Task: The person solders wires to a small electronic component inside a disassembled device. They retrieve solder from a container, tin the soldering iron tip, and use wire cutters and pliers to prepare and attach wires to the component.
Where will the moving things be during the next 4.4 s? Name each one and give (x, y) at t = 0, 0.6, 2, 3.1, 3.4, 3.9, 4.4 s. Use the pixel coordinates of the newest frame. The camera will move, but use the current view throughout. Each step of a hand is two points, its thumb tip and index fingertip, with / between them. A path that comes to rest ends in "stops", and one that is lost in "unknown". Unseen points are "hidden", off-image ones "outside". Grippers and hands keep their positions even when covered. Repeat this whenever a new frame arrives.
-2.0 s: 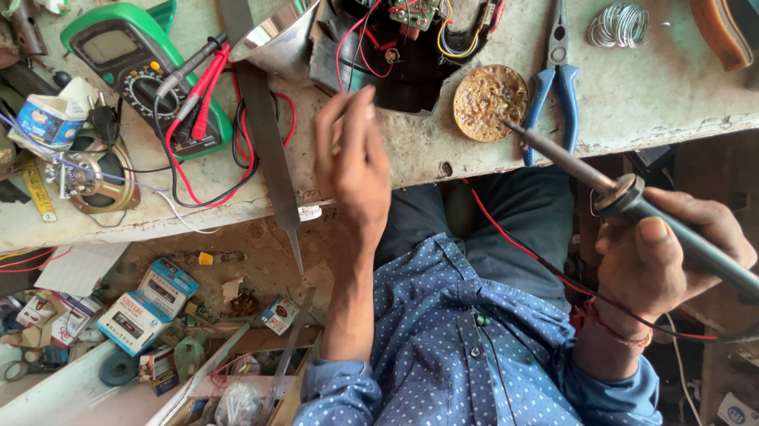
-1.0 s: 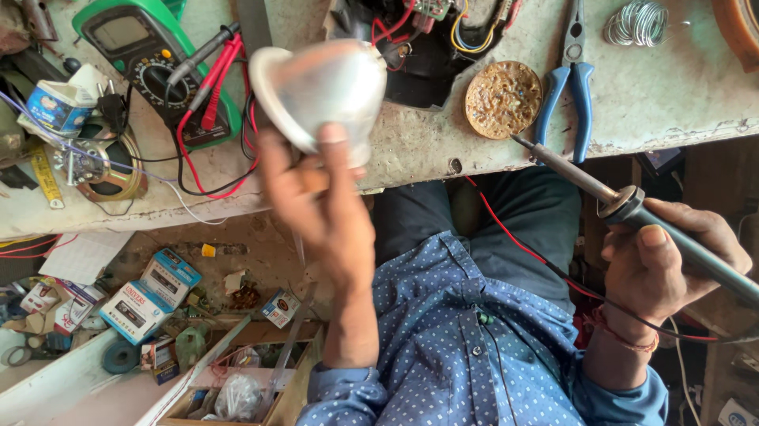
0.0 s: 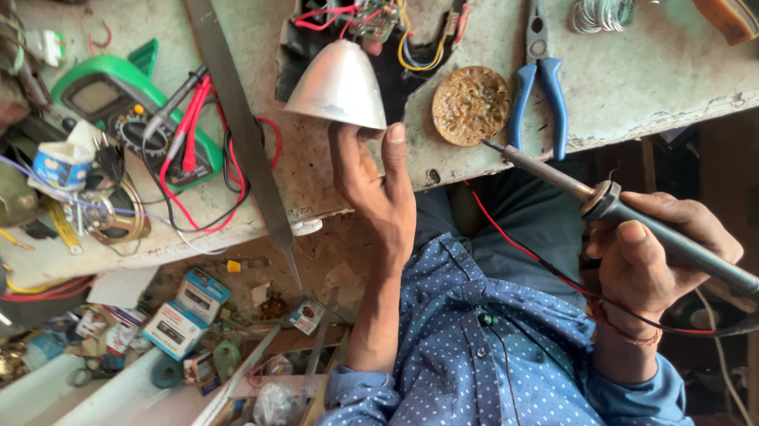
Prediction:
soldering iron: (611, 207) (618, 211) (619, 212) (627, 213) (623, 209) (608, 217) (595, 240)
silver cone reflector: (338, 88) (333, 93) (334, 86) (329, 90) (323, 92) (195, 82) (231, 68)
left hand: (396, 129)/(370, 112) (383, 132)/(357, 117) (375, 127)/(353, 110) (369, 131)/(338, 109) (356, 139)/(337, 114) (156, 116)/(168, 88) (258, 109)/(236, 95)
right hand: (634, 230)/(640, 202) (646, 223)/(636, 196) (642, 226)/(638, 197) (656, 228)/(646, 200) (650, 233)/(644, 208) (632, 246)/(644, 216) (593, 247)/(608, 236)

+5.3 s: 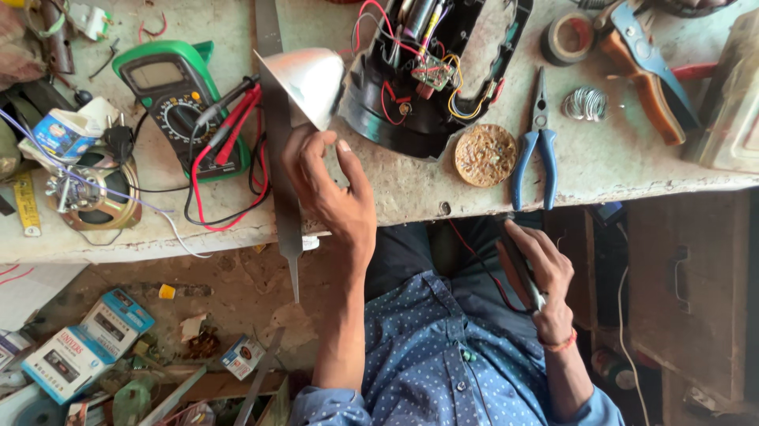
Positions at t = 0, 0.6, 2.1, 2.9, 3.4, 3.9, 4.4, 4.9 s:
soldering iron: (522, 266) (540, 268) (491, 258) stops
silver cone reflector: (305, 83) (312, 110) stops
long purple and white wire: (83, 180) (83, 180) (83, 180) (220, 141) (248, 143) (239, 140) (231, 140) (221, 141)
left hand: (339, 144)/(328, 134) (340, 154)/(331, 143) (187, 229)/(169, 225) (312, 176)/(308, 166) (320, 172)/(315, 160) (314, 174)/(306, 151) (317, 173)/(307, 147) (327, 174)/(328, 157)
right hand: (502, 246)/(510, 226) (520, 244)/(514, 217) (628, 183)/(610, 178) (606, 193)/(594, 197) (594, 185)/(593, 182) (608, 160)/(622, 140) (636, 204)/(655, 182) (631, 234)/(655, 207)

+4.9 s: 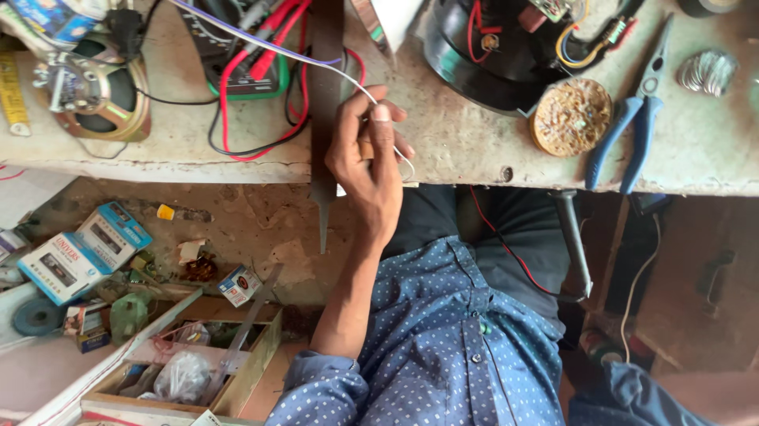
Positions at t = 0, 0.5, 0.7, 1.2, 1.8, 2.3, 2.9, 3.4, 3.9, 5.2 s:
long purple and white wire: (267, 45) (254, 39) (257, 41) (257, 39) (277, 48) (267, 53) (260, 51) (160, 22) stops
short white wire piece: hidden hidden hidden hidden hidden hidden hidden (367, 130) (449, 111) (473, 89)
red-handled scissors: hidden hidden hidden hidden (500, 231) (474, 190) (471, 177) (498, 181) (734, 111) (714, 51)
left hand: (382, 111)/(385, 90) (382, 114)/(380, 95) (381, 115)/(363, 91) (372, 116)/(366, 97) (356, 119)/(362, 104) (350, 132)/(349, 122) (347, 133)/(350, 122) (355, 134)/(358, 126) (437, 115)/(450, 111) (469, 92)/(476, 88)
right hand: (705, 233)/(740, 208) (691, 257)/(734, 226) (688, 270)/(736, 236) (678, 293)/(735, 239) (506, 296)/(484, 229) (488, 233)/(472, 181) (483, 226)/(467, 164) (509, 229)/(490, 167) (695, 130)/(713, 117) (756, 24)/(738, 40)

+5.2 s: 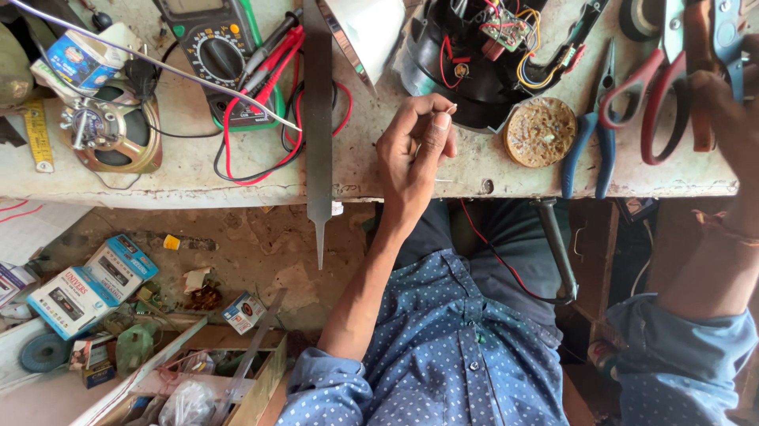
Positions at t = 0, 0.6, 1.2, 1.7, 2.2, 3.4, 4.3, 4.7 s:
short white wire piece: (448, 111) (452, 109) (452, 109) (455, 114) (457, 116) (459, 124) stops
blue and orange wire stripper: (719, 41) (722, 42) (720, 45) (708, 136) (552, 158) (517, 162) stops
left hand: (444, 115)/(451, 110) (447, 114)/(453, 109) (445, 115)/(452, 109) (449, 116)/(453, 108) (453, 118)/(454, 114) (455, 124)/(454, 114) stops
right hand: (699, 43)/(687, 57) (706, 80)/(735, 55) (694, 76)/(722, 63) (674, 170)/(651, 152) (530, 227)/(516, 194) (508, 235)/(498, 212) (519, 216)/(496, 180) (523, 214)/(498, 181)

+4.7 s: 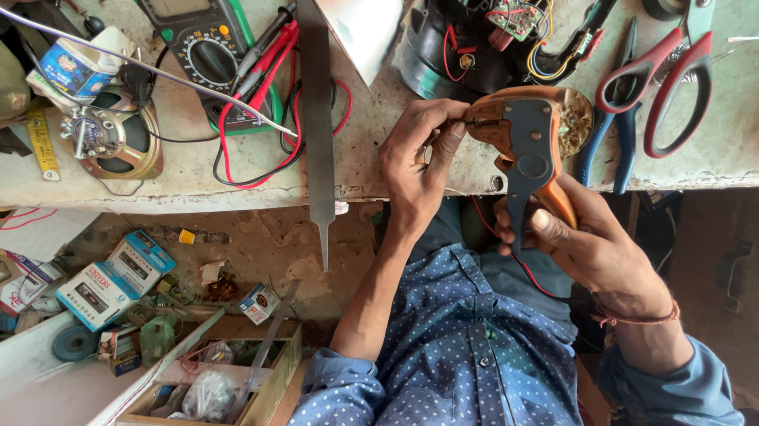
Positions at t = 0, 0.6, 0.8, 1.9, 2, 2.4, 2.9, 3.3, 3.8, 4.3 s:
short white wire piece: (465, 122) (468, 118) (470, 117) (473, 121) (476, 126) (511, 148) hidden hidden hidden (508, 141)
blue and orange wire stripper: (531, 156) (557, 144) (697, 97) outside stops
round tin of flux: (574, 122) (574, 122) (574, 122) (574, 122) (557, 130) (548, 141) (558, 140) (553, 138) (546, 138) (548, 134)
left hand: (461, 123)/(462, 107) (459, 119)/(461, 106) (460, 118)/(463, 106) (462, 126)/(459, 118) (468, 133)/(465, 123) (499, 161)/(505, 147) (498, 151)/(502, 137) (494, 157)/(501, 140) (495, 158)/(503, 139) (497, 146)/(496, 134)
right hand: (534, 215)/(508, 178) (556, 219)/(543, 175) (648, 195)/(662, 151) (531, 177)/(578, 82) (531, 172)/(581, 79) (518, 177)/(578, 83) (513, 178)/(581, 82) (514, 179)/(579, 83) (513, 180)/(576, 84) (519, 175)/(591, 83)

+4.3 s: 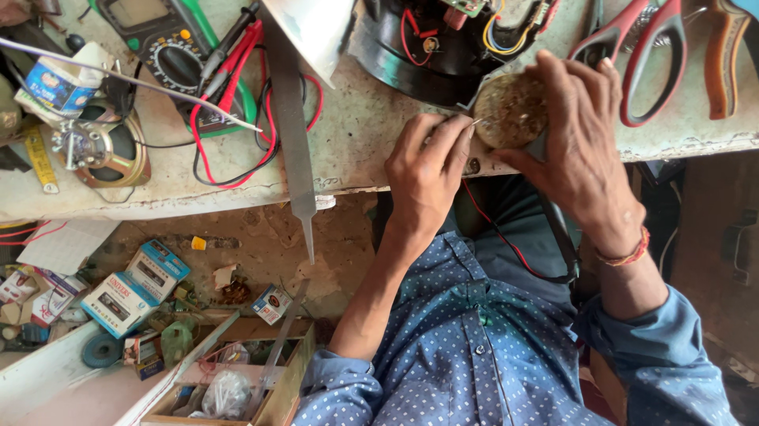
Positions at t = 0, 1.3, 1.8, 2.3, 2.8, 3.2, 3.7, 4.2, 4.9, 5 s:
soldering iron: (559, 232) (553, 218) (588, 243) (754, 192) (707, 85) (698, 0) outside (745, 148) outside outside
short white wire piece: (477, 122) (436, 58) stops
red-handled scissors: (646, 28) (646, 28) (646, 28) (646, 28) (646, 28) outside outside stops
round tin of flux: (510, 110) (527, 95) stops
left hand: (467, 128)/(464, 115) (436, 67)/(428, 55) stops
right hand: (496, 156)/(552, 56) (537, 213)/(560, 186) (587, 246)/(600, 232) (753, 224)/outside (631, 115)/(665, 111) (640, 64)/(669, 42) outside outside/(758, 170) outside outside

